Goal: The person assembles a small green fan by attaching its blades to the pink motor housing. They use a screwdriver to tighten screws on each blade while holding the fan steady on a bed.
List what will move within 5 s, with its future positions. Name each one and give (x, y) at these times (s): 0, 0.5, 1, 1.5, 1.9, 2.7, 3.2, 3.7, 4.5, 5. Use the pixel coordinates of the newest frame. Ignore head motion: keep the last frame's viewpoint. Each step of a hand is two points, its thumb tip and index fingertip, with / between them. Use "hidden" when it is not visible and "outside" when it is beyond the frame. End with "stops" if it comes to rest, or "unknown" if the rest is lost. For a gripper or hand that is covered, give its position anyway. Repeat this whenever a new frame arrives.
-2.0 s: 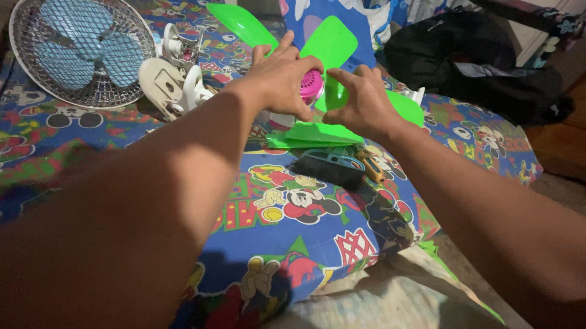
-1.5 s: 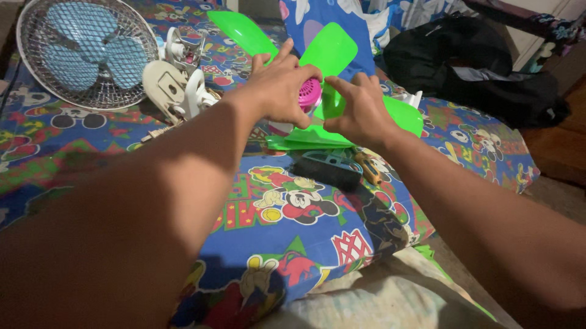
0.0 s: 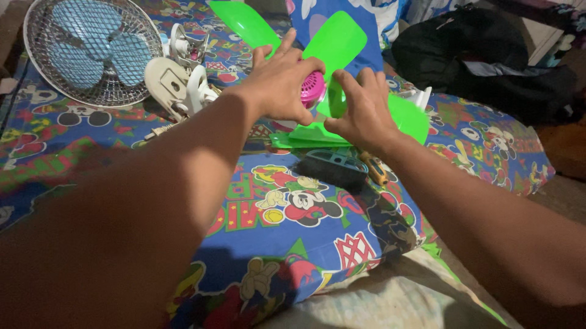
small fan with pink motor housing and green blades: (309, 85) (308, 80) (304, 79) (301, 78) (300, 79) (300, 85) (300, 103) (301, 114) (306, 112) (306, 111)
green plastic fan blade: (380, 110) (379, 111) (381, 110) (367, 109) (348, 118) (330, 140) stops
left hand: (307, 123)/(321, 68) (305, 121)/(319, 64) (301, 118)/(318, 64) (299, 116)/(315, 60) (297, 121)/(314, 61) (293, 122)/(315, 68) (286, 142)/(319, 87) (280, 156)/(325, 107) (308, 163)/(320, 80) (304, 152)/(317, 85)
right hand: (329, 123)/(336, 73) (327, 125)/(333, 75) (343, 122)/(348, 75) (338, 130)/(351, 77) (325, 142)/(323, 95) (335, 95)/(339, 69) (325, 120)/(312, 51) (327, 129)/(317, 86) (322, 146)/(326, 87) (321, 145)/(326, 87)

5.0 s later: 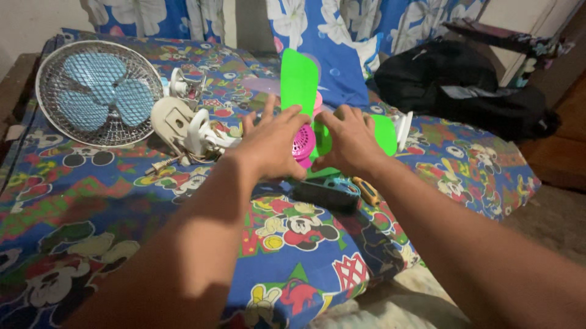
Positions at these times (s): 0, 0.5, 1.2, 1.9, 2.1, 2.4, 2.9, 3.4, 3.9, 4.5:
left hand: (300, 180)/(308, 118) (297, 173)/(305, 111) (295, 168)/(307, 110) (291, 170)/(307, 110) (291, 169)/(307, 111) (292, 169)/(310, 113) (294, 183)/(308, 111) (293, 172)/(308, 113) stops
right hand: (315, 172)/(316, 120) (321, 161)/(315, 114) (315, 157)/(316, 110) (313, 156)/(317, 109) (313, 155)/(318, 112) (316, 153)/(317, 109) (317, 152)/(315, 110) (321, 148)/(316, 113) (319, 149)/(314, 113) (318, 152)/(317, 115)

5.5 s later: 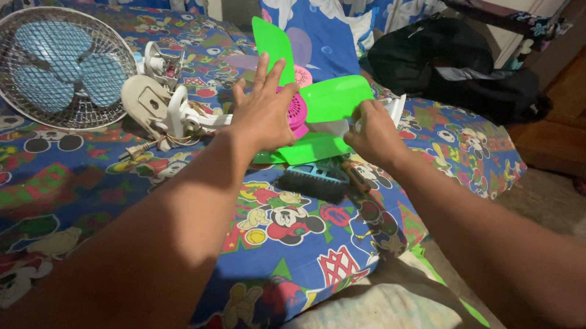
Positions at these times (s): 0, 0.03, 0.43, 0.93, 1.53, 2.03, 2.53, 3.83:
small fan with pink motor housing and green blades: (291, 110) (292, 110) (291, 109) (288, 105) (284, 98) (282, 96) (280, 99) (279, 104)
screwdriver with orange and black handle: (355, 176) (355, 176) (355, 176) (356, 179) (357, 161) (357, 144) (354, 141) (357, 121)
left hand: (293, 141)/(297, 86) (294, 141)/(298, 86) (299, 136)/(295, 87) (294, 133)/(293, 82) (288, 135)/(291, 75) (287, 134)/(288, 73) (286, 134)/(285, 74) (280, 142)/(286, 83)
right hand: (349, 136)/(355, 120) (350, 137)/(356, 125) (353, 154)/(355, 150) (342, 170)/(361, 160) (351, 163)/(372, 149) (355, 146)/(368, 140) (351, 140)/(372, 141) (352, 123)/(373, 120)

